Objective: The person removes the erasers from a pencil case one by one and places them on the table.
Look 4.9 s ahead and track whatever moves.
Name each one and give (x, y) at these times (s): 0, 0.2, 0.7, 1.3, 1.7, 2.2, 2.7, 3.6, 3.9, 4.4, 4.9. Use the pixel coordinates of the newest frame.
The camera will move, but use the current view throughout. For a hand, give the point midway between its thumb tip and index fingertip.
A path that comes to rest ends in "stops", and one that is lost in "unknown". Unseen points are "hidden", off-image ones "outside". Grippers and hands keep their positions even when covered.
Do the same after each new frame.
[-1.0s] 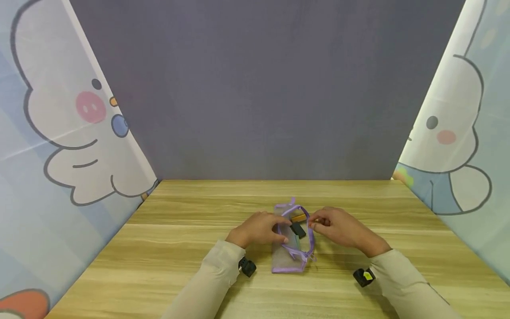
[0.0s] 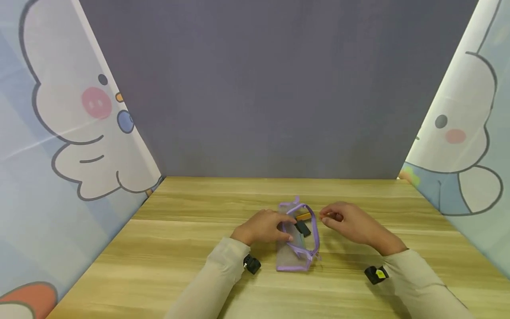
orange eraser: (324, 215) (326, 216) (327, 216) (338, 213) (344, 210) (351, 208) (355, 208) (361, 209) (362, 210) (365, 212) (369, 214)
right hand: (323, 221) (324, 222) (326, 222) (337, 218) (344, 214) (351, 213) (356, 213) (362, 214) (363, 216) (366, 217) (371, 219)

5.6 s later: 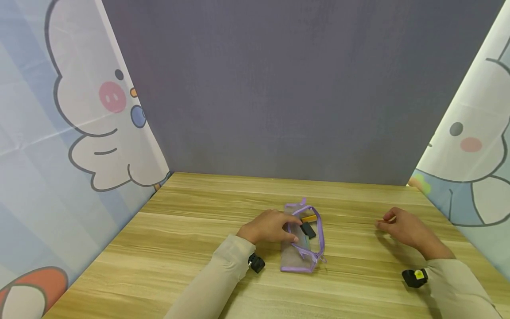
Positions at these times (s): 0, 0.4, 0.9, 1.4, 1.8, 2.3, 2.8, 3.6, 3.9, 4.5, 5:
right hand: (388, 225) (390, 227) (391, 228) (389, 229) (389, 227) (389, 222) (371, 220) (337, 231) (331, 233) (320, 232) (315, 229)

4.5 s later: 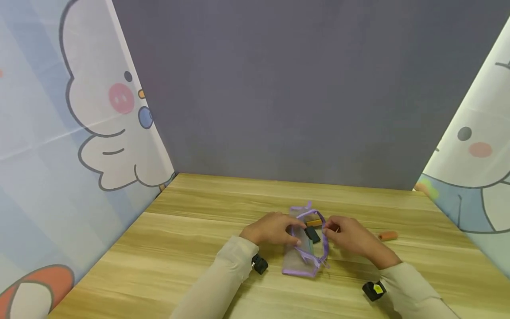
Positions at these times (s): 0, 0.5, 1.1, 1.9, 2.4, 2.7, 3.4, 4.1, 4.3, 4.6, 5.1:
right hand: (326, 235) (321, 232) (318, 233) (315, 234) (311, 235) (311, 237) stops

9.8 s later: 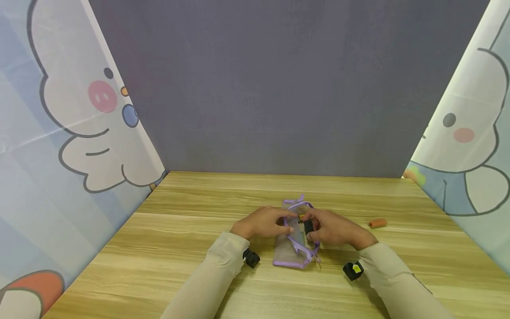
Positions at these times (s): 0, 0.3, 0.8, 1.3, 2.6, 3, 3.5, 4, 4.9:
black eraser: (309, 227) (309, 224) (310, 220) (315, 219) (330, 220) (333, 220) (342, 219) (349, 218) (358, 215)
right hand: (306, 231) (308, 230) (308, 224) (313, 222) (330, 225) (333, 224) (341, 223) (349, 223) (358, 220)

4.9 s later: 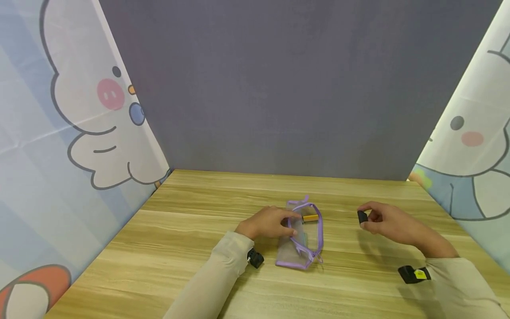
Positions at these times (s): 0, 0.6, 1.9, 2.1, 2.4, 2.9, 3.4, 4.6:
black eraser: (363, 217) (368, 215) (379, 223) (383, 224) (388, 226) (393, 228) (397, 230) (394, 242)
right hand: (362, 221) (369, 218) (382, 228) (386, 227) (391, 227) (395, 231) (400, 234) (399, 241)

